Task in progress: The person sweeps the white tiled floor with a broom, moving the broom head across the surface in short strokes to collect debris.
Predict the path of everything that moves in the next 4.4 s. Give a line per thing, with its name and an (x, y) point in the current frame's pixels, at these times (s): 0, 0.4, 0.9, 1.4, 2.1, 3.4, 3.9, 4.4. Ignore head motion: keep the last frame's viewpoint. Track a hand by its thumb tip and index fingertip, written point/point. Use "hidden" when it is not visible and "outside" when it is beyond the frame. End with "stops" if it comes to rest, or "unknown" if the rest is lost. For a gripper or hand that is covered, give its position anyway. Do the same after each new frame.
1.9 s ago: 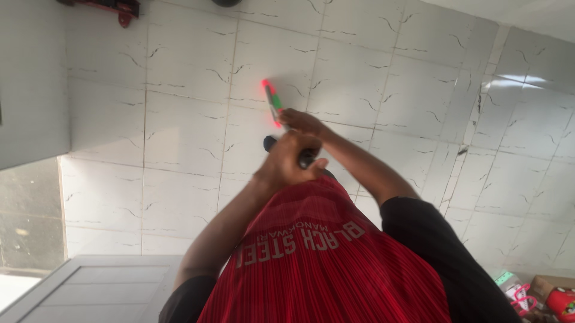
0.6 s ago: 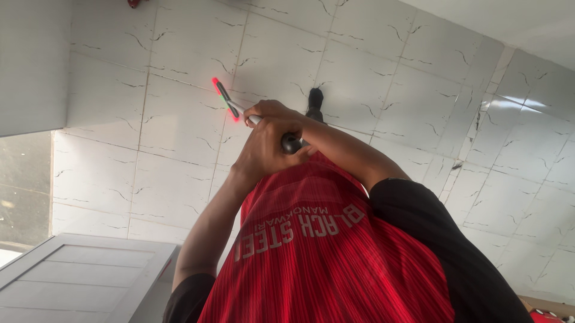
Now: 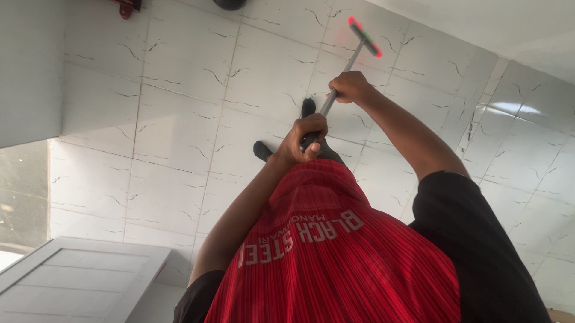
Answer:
broom with pink and green bristles: (349, 68) (285, 83) (336, 39) (351, 32) (303, 20) outside outside outside
left hand: (318, 145)/(315, 138) (333, 121)/(309, 133) (360, 100)/(337, 100) (369, 70)/(361, 80) (383, 56)/(363, 65) outside outside outside
right hand: (327, 98)/(339, 94) (274, 108)/(284, 110) (309, 81)/(321, 81) (323, 69)/(332, 69) (285, 62)/(293, 64) outside (259, 34)/(270, 31) outside/(236, 2)

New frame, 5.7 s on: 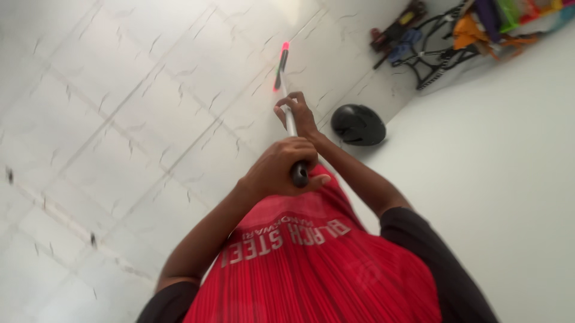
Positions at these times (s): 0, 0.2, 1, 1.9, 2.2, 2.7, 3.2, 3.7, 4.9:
broom with pink and green bristles: (285, 91) (239, 159) (204, 275) (226, 101) (210, 133) (196, 195) (220, 93) (215, 64) (191, 61)
left hand: (323, 178)/(301, 169) (293, 216)/(273, 214) (240, 253)/(247, 243) (217, 174)/(223, 166) (183, 216)/(196, 215) (225, 147)/(221, 143) (251, 96)/(248, 97) (218, 112)/(230, 115) (204, 95)/(212, 97)
right hand: (274, 109)/(278, 106) (246, 170)/(251, 168) (219, 266)/(221, 257) (246, 121)/(244, 123) (230, 157)/(226, 156) (226, 176)/(221, 175) (243, 101)/(244, 98) (241, 98)/(235, 98) (211, 95)/(222, 90)

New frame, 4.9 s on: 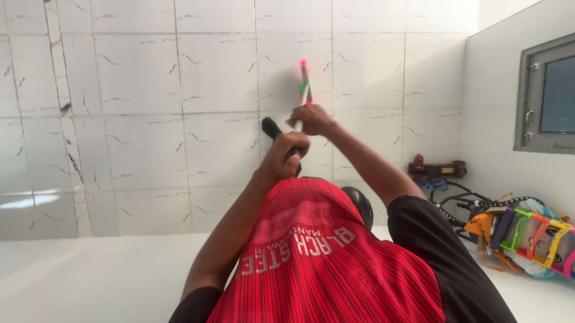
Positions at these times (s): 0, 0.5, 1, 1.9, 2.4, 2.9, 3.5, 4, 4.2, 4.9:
broom with pink and green bristles: (304, 100) (253, 78) (302, 40) (254, 21) (294, 17) (223, 14) (308, 9) (238, 12) (209, 14) outside
left hand: (303, 151)/(302, 150) (320, 109)/(307, 111) (332, 75)/(317, 76) (303, 24)/(293, 40) (321, 24)/(319, 29) outside/(279, 12) (273, 24)/(278, 42) (268, 5)/(262, 27) (274, 2)/(275, 10) outside
right hand: (287, 123)/(297, 126) (258, 93)/(265, 91) (295, 75)/(310, 81) (267, 60)/(270, 59) (303, 51)/(306, 53) (244, 55)/(243, 52) (294, 55)/(300, 58) (254, 52)/(255, 53) (221, 46)/(228, 48) (294, 21)/(295, 21)

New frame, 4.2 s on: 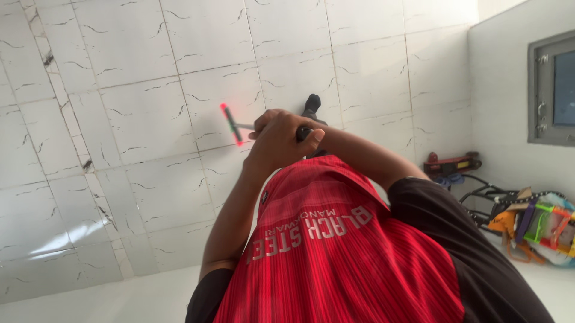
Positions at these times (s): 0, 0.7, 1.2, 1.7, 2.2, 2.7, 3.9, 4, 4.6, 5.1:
broom with pink and green bristles: (248, 127) (329, 44) (300, 23) outside outside outside outside outside outside outside
left hand: (321, 133)/(316, 128) (326, 84)/(324, 90) (342, 31)/(333, 48) outside outside outside outside outside outside outside
right hand: (256, 138)/(261, 136) (311, 82)/(312, 80) (303, 66)/(305, 65) (326, 38)/(328, 39) (348, 8)/(356, 11) (307, 8)/(318, 14) outside outside outside outside

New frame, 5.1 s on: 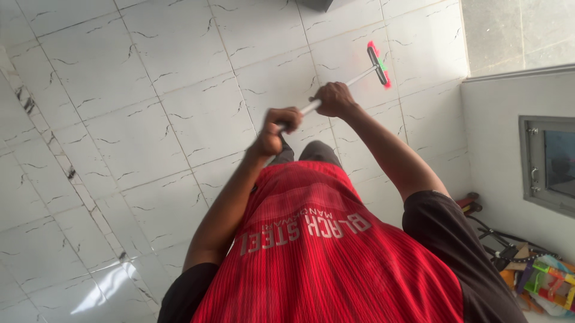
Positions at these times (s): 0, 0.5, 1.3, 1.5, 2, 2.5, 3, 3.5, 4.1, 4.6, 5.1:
broom with pink and green bristles: (352, 81) (243, 83) (341, 7) outside outside outside outside outside (420, 80) (456, 51) (469, 34)
left hand: (272, 121)/(288, 129) (326, 123)/(312, 123) (309, 36)/(319, 32) outside outside outside outside outside outside/(421, 11) (488, 0)/outside outside
right hand: (320, 105)/(315, 101) (249, 94)/(257, 94) (314, 41)/(320, 48) (315, 25)/(321, 30) outside outside outside outside (385, 59)/(371, 71) (427, 34)/(410, 44) (447, 9)/(425, 21)

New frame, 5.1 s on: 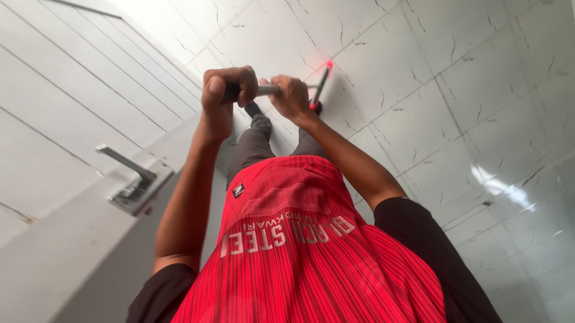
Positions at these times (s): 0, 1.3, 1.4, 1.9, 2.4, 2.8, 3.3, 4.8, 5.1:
broom with pink and green bristles: (310, 86) (378, 89) (397, 89) (385, 42) outside (472, 31) outside outside outside
left hand: (219, 82)/(240, 103) (346, 117)/(343, 119) (367, 110)/(356, 114) (388, 66)/(361, 75) (472, 98)/(424, 75) (501, 61)/(461, 74) (471, 16)/(458, 24) outside outside
right hand: (261, 81)/(275, 93) (341, 103)/(346, 98) (356, 100)/(365, 95) (334, 56)/(341, 66) (327, 29)/(333, 29) (402, 53)/(406, 56) (395, 24)/(397, 27) outside outside

